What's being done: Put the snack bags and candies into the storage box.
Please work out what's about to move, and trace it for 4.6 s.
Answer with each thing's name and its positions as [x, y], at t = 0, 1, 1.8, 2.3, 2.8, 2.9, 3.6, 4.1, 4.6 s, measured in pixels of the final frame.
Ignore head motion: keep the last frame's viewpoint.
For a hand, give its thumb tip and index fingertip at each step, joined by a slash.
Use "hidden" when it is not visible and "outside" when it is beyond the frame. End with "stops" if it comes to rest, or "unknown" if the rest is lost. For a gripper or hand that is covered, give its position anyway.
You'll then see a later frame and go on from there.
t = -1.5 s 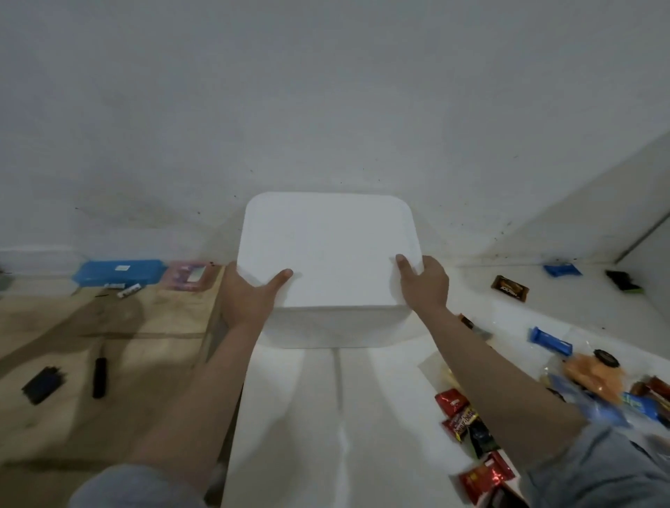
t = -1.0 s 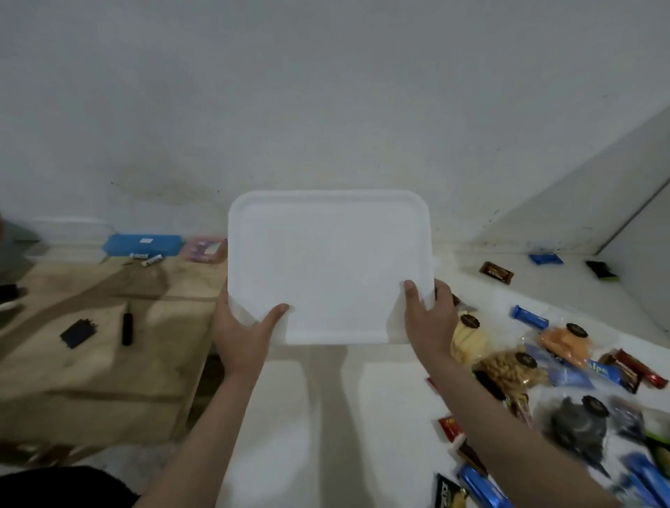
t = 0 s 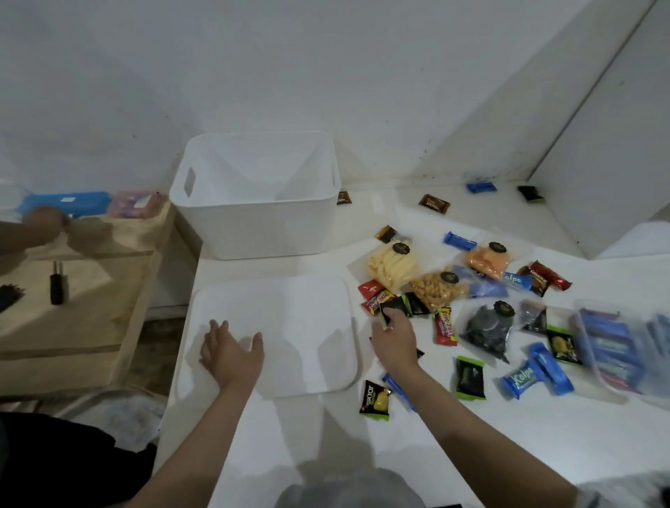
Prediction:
white box lid: [272, 335] [274, 313] stops
clear bag of golden-brown snacks: [438, 287] [439, 292] [409, 232] [285, 142] [266, 196] [272, 202] [278, 202] stops
clear bag of dark snacks: [490, 328] [477, 338] [450, 263] [336, 157] [291, 194] [294, 199] [306, 191] [304, 201] [304, 201]
left hand: [257, 336]/[222, 325] [467, 302]/[452, 271] [438, 220]/[383, 193] [303, 124]/[261, 95] [282, 187]/[267, 161] [281, 192]/[269, 166] [308, 154]/[288, 146] [413, 258]/[393, 233] [427, 277]/[399, 238]
right hand: [375, 318]/[384, 309] [517, 308]/[529, 303] [478, 233]/[464, 228] [376, 112]/[366, 110] [292, 155]/[288, 157] [293, 163]/[287, 170] [351, 126]/[347, 128] [457, 240]/[459, 237] [503, 247]/[527, 251]

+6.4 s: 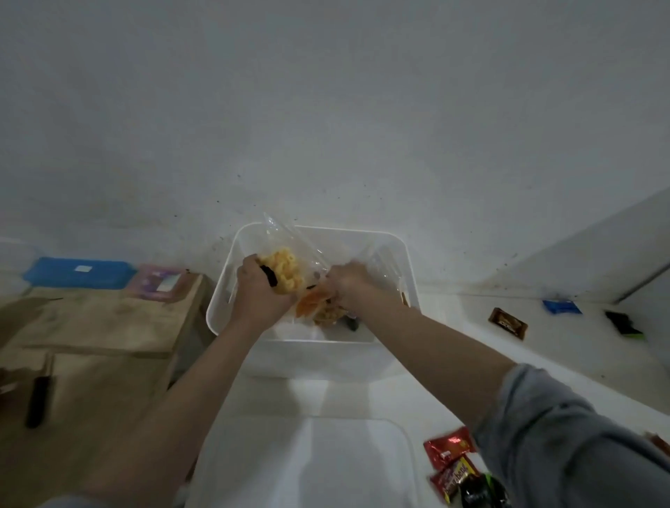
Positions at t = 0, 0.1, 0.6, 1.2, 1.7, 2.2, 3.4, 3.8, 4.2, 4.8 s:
clear bag of golden-brown snacks: [330, 312] [330, 312] hidden hidden [331, 306] hidden hidden [331, 295] stops
clear bag of dark snacks: [352, 319] [352, 319] [352, 319] [352, 319] [352, 319] [360, 311] [354, 304] stops
clear bag of yellow sticks: [283, 269] [286, 273] [363, 272] [409, 287] [406, 288] [413, 287] [381, 293] [377, 303] [384, 304] [428, 328]
clear bag of orange snacks: [313, 301] [313, 307] [338, 309] [338, 309] [338, 309] hidden hidden [313, 307] [311, 306] [314, 294]
left hand: [306, 293]/[268, 268] [310, 295]/[271, 268] [380, 297]/[347, 247] [367, 325]/[391, 251] [337, 293]/[366, 267] [361, 306]/[377, 267] [320, 281]/[323, 259] [318, 306]/[316, 307] [336, 278]/[320, 294] [461, 311]/[432, 290]
right hand: [315, 277]/[326, 281] [314, 285]/[319, 285] [376, 249]/[377, 240] [439, 259]/[431, 245] [437, 262]/[424, 247] [446, 261]/[433, 245] [364, 261]/[379, 244] [346, 280]/[374, 258] [385, 266]/[390, 230] [485, 361]/[508, 325]

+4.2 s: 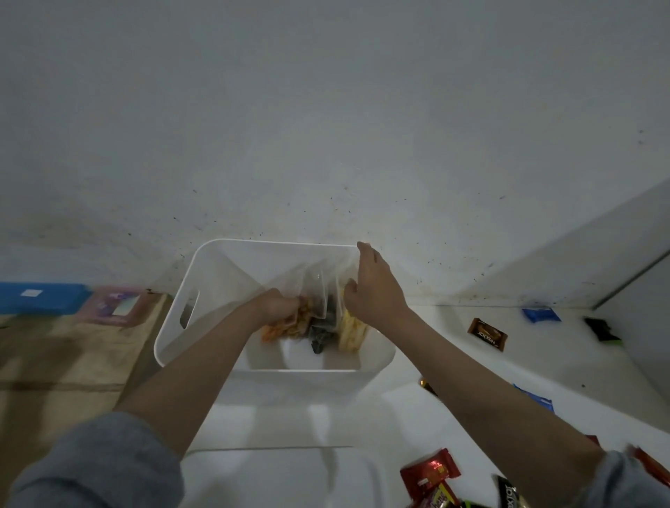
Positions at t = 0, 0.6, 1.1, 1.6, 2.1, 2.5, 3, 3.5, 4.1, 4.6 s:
clear bag of yellow sticks: [353, 327] [352, 315] [352, 305] stops
clear bag of orange snacks: [281, 327] [287, 310] stops
clear tub of dark blue wafers: hidden outside outside outside outside outside outside outside [245, 360] [232, 348]
clear tub of light blue packets: hidden outside outside outside outside outside outside [564, 460] [270, 266] [250, 309]
left hand: [307, 296]/[291, 314] [430, 337]/[401, 313] outside outside outside outside outside outside [233, 295]/[206, 302] [224, 317]/[207, 295]
right hand: [355, 284]/[361, 245] [458, 391]/[482, 348] outside outside outside outside outside outside [307, 300]/[294, 305] [263, 328]/[249, 331]

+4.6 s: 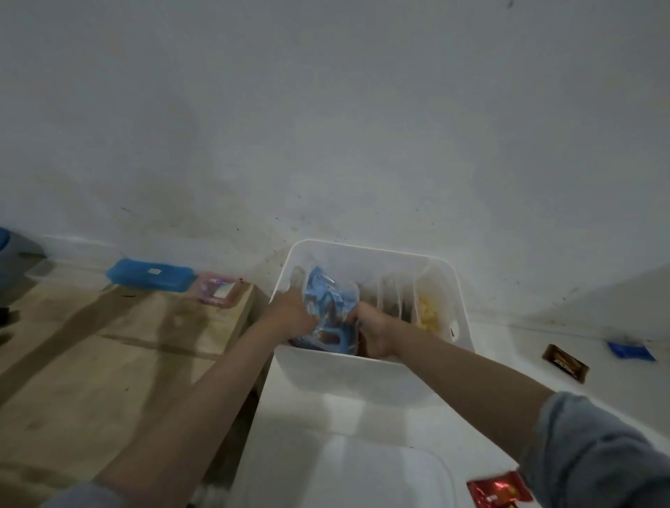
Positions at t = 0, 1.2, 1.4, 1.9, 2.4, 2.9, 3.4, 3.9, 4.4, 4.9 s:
bunch of black, red and blue candies: outside outside outside outside outside outside outside [456, 400] [378, 299] hidden
bunch of blue and dark candies: outside outside outside outside outside outside [577, 505] [493, 402] [416, 318] hidden
left hand: [318, 311]/[302, 291] [428, 382]/[403, 355] outside/[476, 450] outside outside outside outside [503, 424]/[485, 445] [400, 296]/[383, 307] [414, 324]/[407, 328]
right hand: [346, 326]/[331, 328] [455, 361]/[457, 341] [543, 479]/[545, 448] outside outside outside outside [568, 412]/[572, 428] [467, 290]/[449, 310] [491, 324]/[472, 331]

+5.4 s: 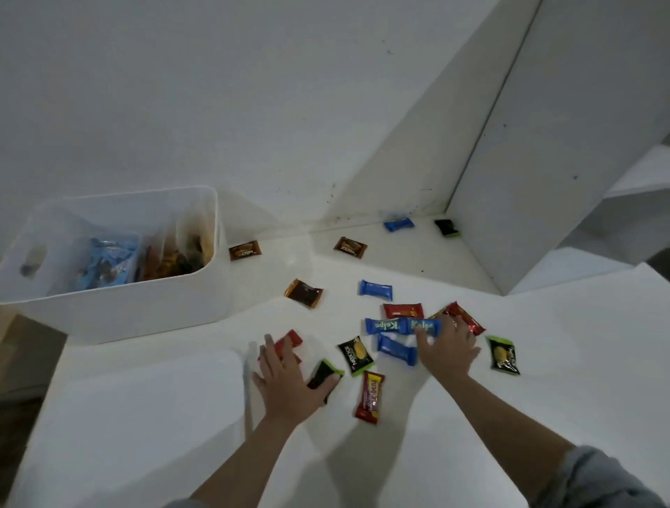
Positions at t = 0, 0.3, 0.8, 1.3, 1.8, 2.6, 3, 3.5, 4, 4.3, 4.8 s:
bunch of red and black-green candies: [293, 361] [323, 357] [346, 353] [347, 355] [274, 306] [153, 263] hidden hidden hidden hidden hidden
bunch of red, blue and brown candies: [431, 320] [437, 323] [399, 314] [416, 322] [362, 286] [172, 260] hidden hidden hidden hidden hidden
bunch of brown wrapped candies: [304, 293] [304, 293] [304, 293] [304, 293] [304, 293] [304, 293] [304, 293] [304, 293] [304, 293] [308, 287] [259, 252]
bunch of blue, red and black candies: [389, 335] [389, 335] [389, 335] [389, 335] [389, 335] [389, 335] [389, 335] [389, 335] [393, 307] [383, 288] [379, 291]
left hand: [339, 373]/[286, 338] [381, 371]/[317, 337] [382, 359]/[357, 331] [362, 367]/[351, 346] [287, 312]/[271, 295] [148, 231]/[133, 225] [216, 289]/[202, 275] [382, 398]/[344, 356] [340, 318]/[307, 304] [324, 298]/[311, 288] [291, 263]/[266, 261]
right hand: [418, 328]/[439, 323] [443, 333]/[478, 317] [386, 322]/[399, 307] [421, 331]/[423, 328] [349, 301]/[359, 298] [161, 228]/[188, 215] [254, 296]/[266, 281] [402, 368]/[443, 336] [371, 321]/[403, 282] [365, 299]/[375, 273] [365, 297]/[377, 277]

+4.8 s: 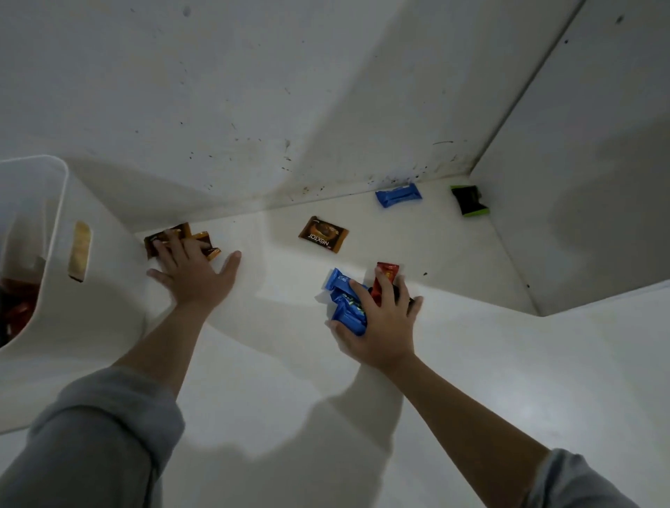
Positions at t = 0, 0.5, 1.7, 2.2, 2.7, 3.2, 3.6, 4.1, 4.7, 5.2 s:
bunch of brown wrapped candies: [186, 244] [235, 284] outside outside hidden hidden hidden hidden hidden hidden
bunch of blue, red and black candies: [358, 299] [353, 297] [43, 230] [9, 259] [16, 310] stops
bunch of blue, black and brown candies: [398, 195] [398, 195] [398, 195] [398, 195] [398, 195] [398, 195] [398, 195] [351, 211] [284, 285] [129, 280]
left hand: [235, 256]/[201, 254] [253, 299]/[232, 278] outside outside outside [244, 354]/[211, 322] [261, 332]/[221, 306] [260, 331]/[222, 307] [263, 329]/[221, 304] [122, 422]/[110, 385]
right hand: [333, 320]/[354, 283] [336, 323]/[354, 298] outside outside [58, 316]/[85, 287] [347, 286]/[366, 267] [420, 204]/[456, 193] [326, 208]/[365, 199] [296, 303]/[300, 287] [131, 294]/[156, 300]

